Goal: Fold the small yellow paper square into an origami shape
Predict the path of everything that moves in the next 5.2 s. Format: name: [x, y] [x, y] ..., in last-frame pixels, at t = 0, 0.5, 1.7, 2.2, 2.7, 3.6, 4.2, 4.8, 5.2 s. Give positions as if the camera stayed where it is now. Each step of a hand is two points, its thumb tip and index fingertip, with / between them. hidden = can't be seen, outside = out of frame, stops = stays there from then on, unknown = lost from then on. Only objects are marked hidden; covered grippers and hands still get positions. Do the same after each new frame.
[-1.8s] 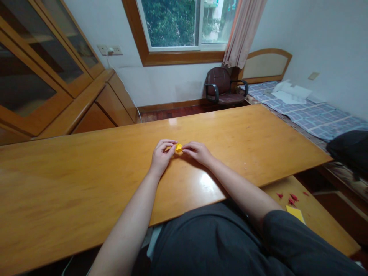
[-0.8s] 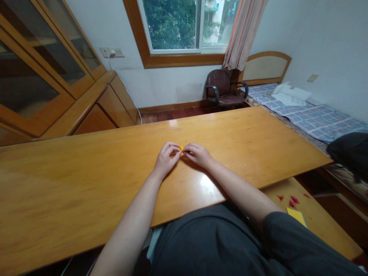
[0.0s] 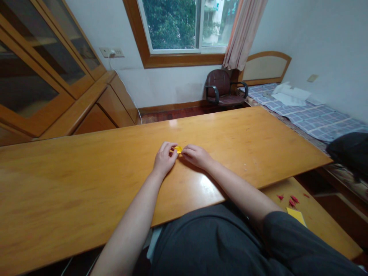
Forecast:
right hand: [183, 155]/[181, 156] [182, 157]/[180, 158] [184, 151]/[182, 151] stops

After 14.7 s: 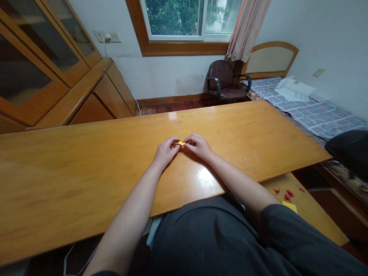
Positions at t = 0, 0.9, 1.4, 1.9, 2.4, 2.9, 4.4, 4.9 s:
folded yellow origami paper: [181, 143] [181, 143] [181, 143] [181, 143] [181, 144] [184, 146] [188, 151] [188, 151]
left hand: [179, 146]/[181, 142] [182, 147]/[182, 142] [180, 147]/[181, 142] [181, 147]/[183, 142] [183, 146]/[183, 143] [183, 145]/[182, 144] [186, 150]/[186, 150] [186, 148]/[185, 149]

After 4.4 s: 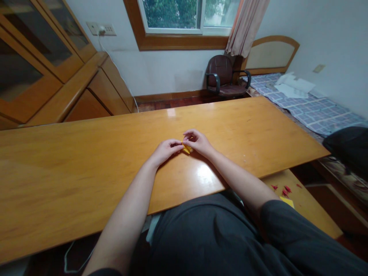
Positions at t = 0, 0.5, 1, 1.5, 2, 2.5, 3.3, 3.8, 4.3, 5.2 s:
folded yellow origami paper: [186, 148] [186, 148] [181, 142] [179, 140] [180, 142] [178, 141] stops
left hand: [184, 148]/[184, 148] [184, 145]/[184, 147] [180, 141]/[178, 143] [177, 138]/[176, 140] [177, 143]/[178, 141] [176, 140]/[174, 140] [178, 141]/[177, 137] [175, 142]/[177, 139] [175, 140]/[177, 138] [180, 139]/[178, 136]

